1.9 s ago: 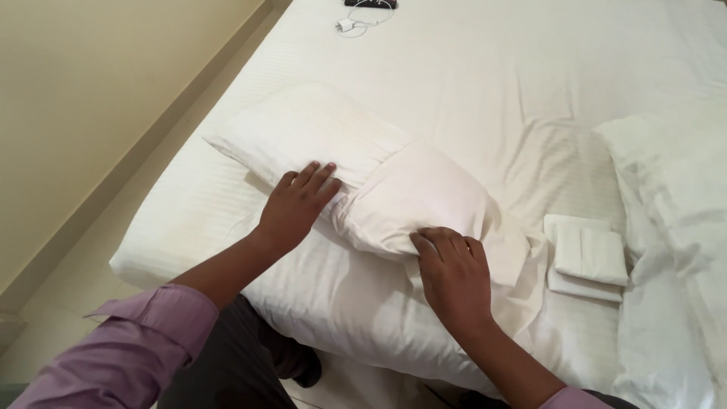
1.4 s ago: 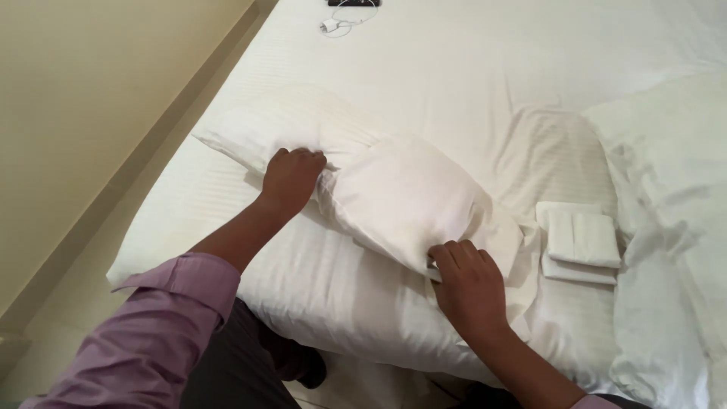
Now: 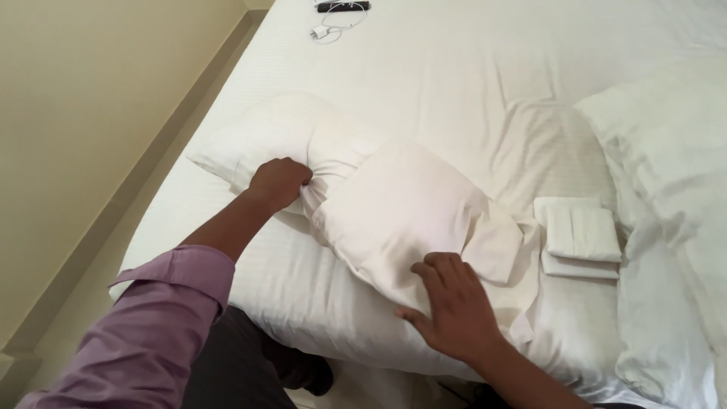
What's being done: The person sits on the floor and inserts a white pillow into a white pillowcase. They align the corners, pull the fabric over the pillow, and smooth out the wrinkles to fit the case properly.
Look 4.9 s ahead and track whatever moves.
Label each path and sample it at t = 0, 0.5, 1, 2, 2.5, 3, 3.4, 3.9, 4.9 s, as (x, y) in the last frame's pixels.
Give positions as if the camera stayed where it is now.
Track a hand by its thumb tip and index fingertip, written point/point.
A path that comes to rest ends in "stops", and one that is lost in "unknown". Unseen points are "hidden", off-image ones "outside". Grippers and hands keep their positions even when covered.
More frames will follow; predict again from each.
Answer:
white pillowcase: (432, 241) (430, 233) (422, 233) (424, 227) (424, 230) (424, 234) (422, 237) (424, 242) (426, 243)
left hand: (295, 181)/(303, 183) (298, 191)/(305, 193) (295, 199)/(305, 200) (299, 193)/(304, 197) (303, 192)/(302, 198) (306, 191)/(304, 196) (297, 196)/(295, 196) (351, 184)/(341, 184) (324, 197)/(320, 201)
right hand: (402, 310)/(419, 270) (405, 309)/(384, 286) (400, 319)/(394, 304) (387, 293)/(375, 278) (398, 310)/(389, 303) (409, 320)/(407, 314) (423, 243)/(424, 229) (438, 235)/(453, 212) (468, 204)/(481, 180)

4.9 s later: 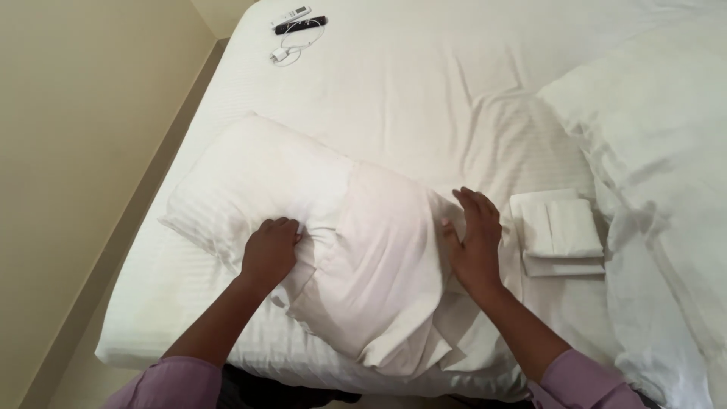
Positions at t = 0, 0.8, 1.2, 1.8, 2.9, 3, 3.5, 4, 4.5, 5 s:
white striped pillow: (298, 204) (294, 226) (299, 227) (300, 226) (293, 224) (293, 224) (292, 218) (296, 214) (298, 217) (301, 202)
white pillowcase: (404, 273) (406, 273) (406, 277) (411, 274) (404, 276) (404, 277) (408, 280) (415, 281) (416, 284) (412, 278)
left hand: (294, 235)/(292, 240) (338, 178)/(356, 149) (336, 183)/(345, 175) (340, 182)/(348, 177) (347, 184)/(345, 180) (347, 189)/(349, 175) (336, 215)/(339, 187) (304, 279)/(313, 245) (271, 290)/(308, 258) (288, 234)/(317, 214)
right hand: (443, 225)/(453, 198) (432, 227)/(430, 219) (451, 221)/(452, 218) (478, 220)/(477, 225) (465, 224)/(465, 229) (465, 224)/(465, 230) (383, 313)/(376, 304) (356, 360)/(340, 332) (361, 362)/(342, 331) (342, 369)/(336, 332)

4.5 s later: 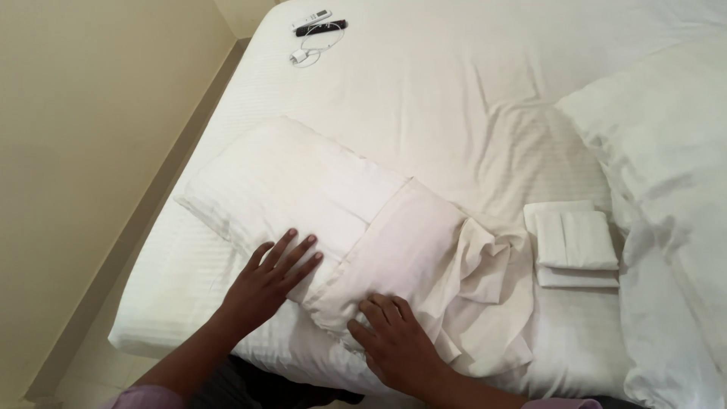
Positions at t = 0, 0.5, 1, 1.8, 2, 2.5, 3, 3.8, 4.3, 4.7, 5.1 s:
white striped pillow: (312, 211) (316, 197) (314, 173) stops
white pillowcase: (426, 282) (422, 275) (420, 255) (422, 252) (422, 253) (421, 256) (423, 258) (425, 258) (425, 260) stops
left hand: (282, 282)/(320, 252) (302, 227)/(331, 209) (321, 190)/(338, 187) (322, 193)/(338, 190) (321, 194)/(337, 192) (320, 195)/(337, 192) (319, 195)/(337, 194) (317, 199)/(336, 197) stops
right hand: (368, 357)/(351, 324) (349, 361)/(346, 325) (395, 297)/(391, 284) (406, 307)/(403, 300) (408, 308)/(407, 302) (378, 315)/(392, 276) (386, 312)/(379, 301) (401, 343)/(398, 331) (371, 307)/(385, 262) (402, 282)/(392, 272) (380, 276)/(372, 259)

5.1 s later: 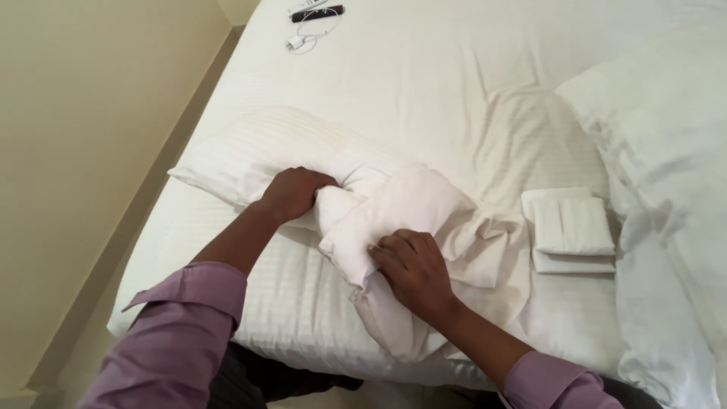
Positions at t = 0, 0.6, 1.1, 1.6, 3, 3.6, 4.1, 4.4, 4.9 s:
white striped pillow: (320, 166) (322, 169) (323, 171) (319, 181) (319, 210) (319, 217) (324, 215) stops
white pillowcase: (429, 254) (430, 253) (440, 256) (440, 267) (435, 261) (436, 265) stops
left hand: (316, 189)/(336, 189) (316, 194)/(338, 192) (315, 193)/(337, 193) (321, 210)/(335, 211) (383, 163)/(389, 162) (374, 162)/(376, 167) (366, 163)/(367, 166) (356, 163)/(359, 164) (352, 162)/(357, 161)
right hand: (384, 266)/(375, 249) (398, 277)/(394, 275) (417, 293)/(416, 294) (433, 234)/(439, 209) (471, 195)/(468, 201) (490, 202)/(490, 214) (465, 206)/(463, 212) (473, 206)/(471, 216) (478, 205)/(487, 191)

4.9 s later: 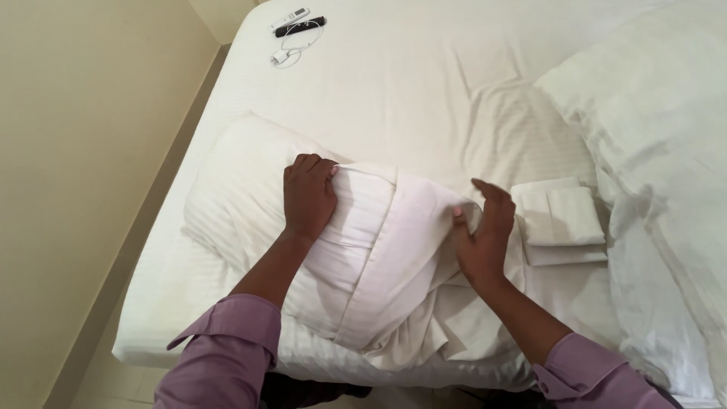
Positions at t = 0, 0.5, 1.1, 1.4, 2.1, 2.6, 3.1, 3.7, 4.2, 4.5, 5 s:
white striped pillow: (307, 225) (303, 212) (294, 203) (282, 190) (288, 186) (310, 213) (310, 212) (306, 210) (280, 199) (235, 186) (220, 200)
white pillowcase: (427, 270) (445, 275) (437, 271) (428, 268) (436, 266) (448, 278) (448, 278) (445, 277) (436, 277) (431, 276) (436, 276)
left hand: (331, 172)/(335, 171) (349, 257)/(361, 223) (318, 243)/(347, 221) (326, 213)/(343, 200) (319, 193)/(342, 178) (296, 276)/(341, 249) (301, 249)/(257, 256) (293, 230)/(264, 234) (237, 216)/(218, 198) (168, 178)/(166, 167) (238, 202)/(221, 181)
right hand: (458, 205)/(466, 191) (386, 297)/(372, 278) (360, 322)/(368, 294) (366, 301)/(376, 271) (424, 300)/(413, 294) (452, 225)/(454, 198) (456, 216)/(459, 194) (460, 217)/(460, 218) (458, 221)/(461, 225) (463, 219)/(465, 224) (455, 214)/(468, 197)

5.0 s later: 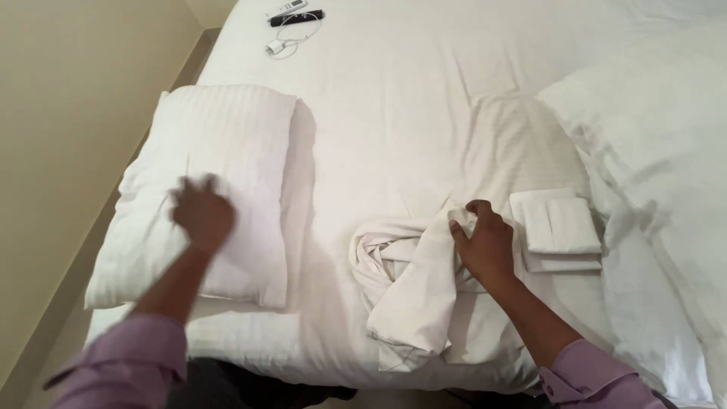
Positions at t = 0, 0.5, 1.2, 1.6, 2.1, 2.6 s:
white pillowcase: (432, 286) (439, 291) (441, 284) (442, 283) (462, 276) (444, 280)
left hand: (226, 200)/(208, 176) (426, 255)/(423, 234) (476, 283)/(473, 259) (479, 318)/(495, 284) (421, 322)/(418, 291) (385, 309)/(387, 285)
right hand: (453, 225)/(466, 209) (464, 249)/(444, 223) (464, 225)/(463, 219) (449, 246)/(448, 226) (499, 188)/(505, 205) (491, 216)/(496, 203)

